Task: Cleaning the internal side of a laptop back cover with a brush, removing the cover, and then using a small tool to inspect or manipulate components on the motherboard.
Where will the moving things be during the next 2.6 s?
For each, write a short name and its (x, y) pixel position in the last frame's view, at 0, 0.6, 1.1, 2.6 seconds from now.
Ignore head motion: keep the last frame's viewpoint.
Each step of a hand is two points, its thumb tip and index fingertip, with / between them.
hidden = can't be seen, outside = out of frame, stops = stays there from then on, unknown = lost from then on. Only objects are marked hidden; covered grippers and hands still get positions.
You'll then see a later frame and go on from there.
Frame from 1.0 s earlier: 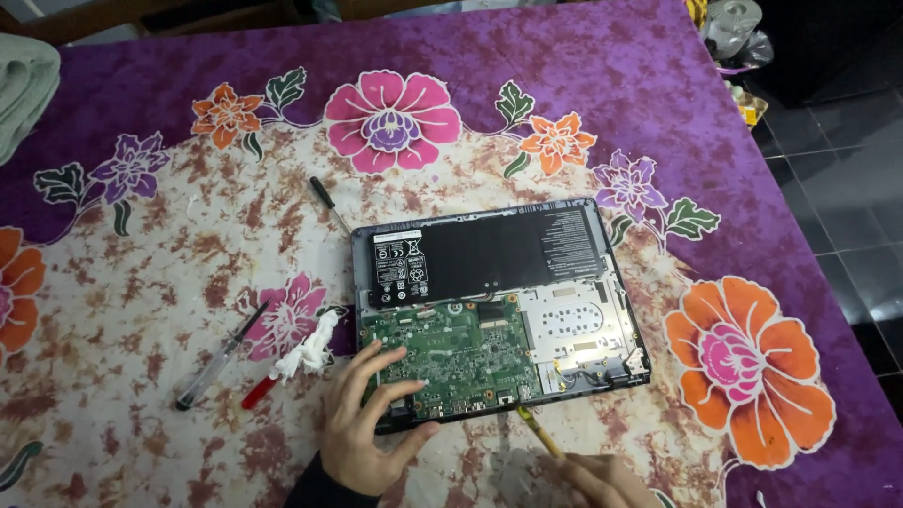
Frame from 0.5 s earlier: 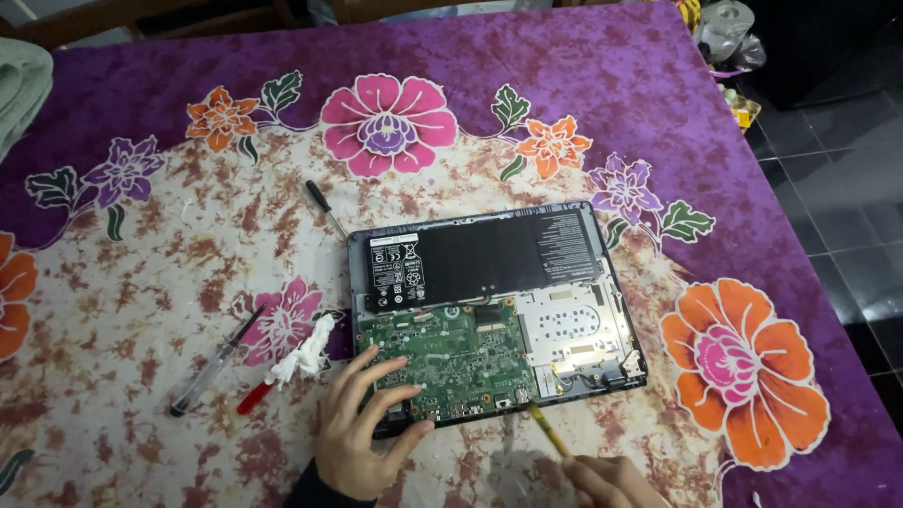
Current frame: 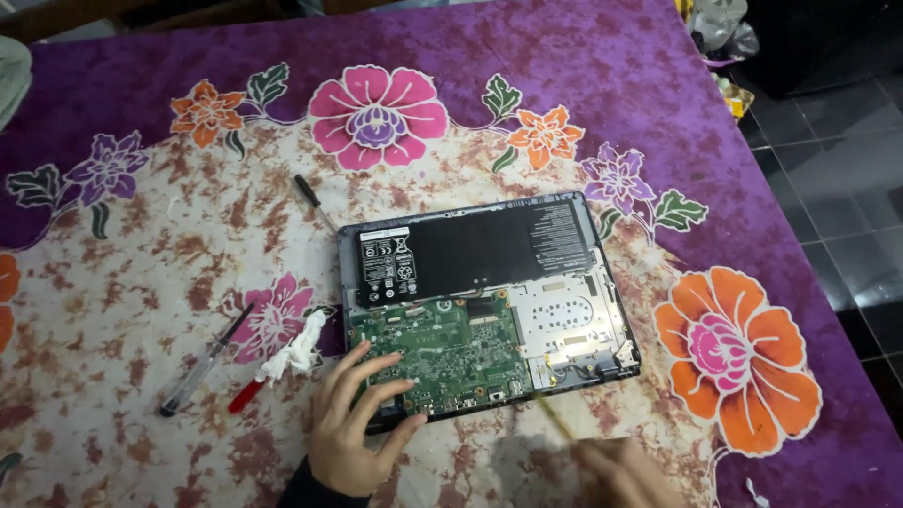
thin yellow-handled brush: (564, 432) (580, 425) (619, 378) (518, 216)
right hand: (579, 472)/(568, 442) (588, 455)/(574, 438) (618, 384)/(596, 374) (521, 195)/(513, 218)

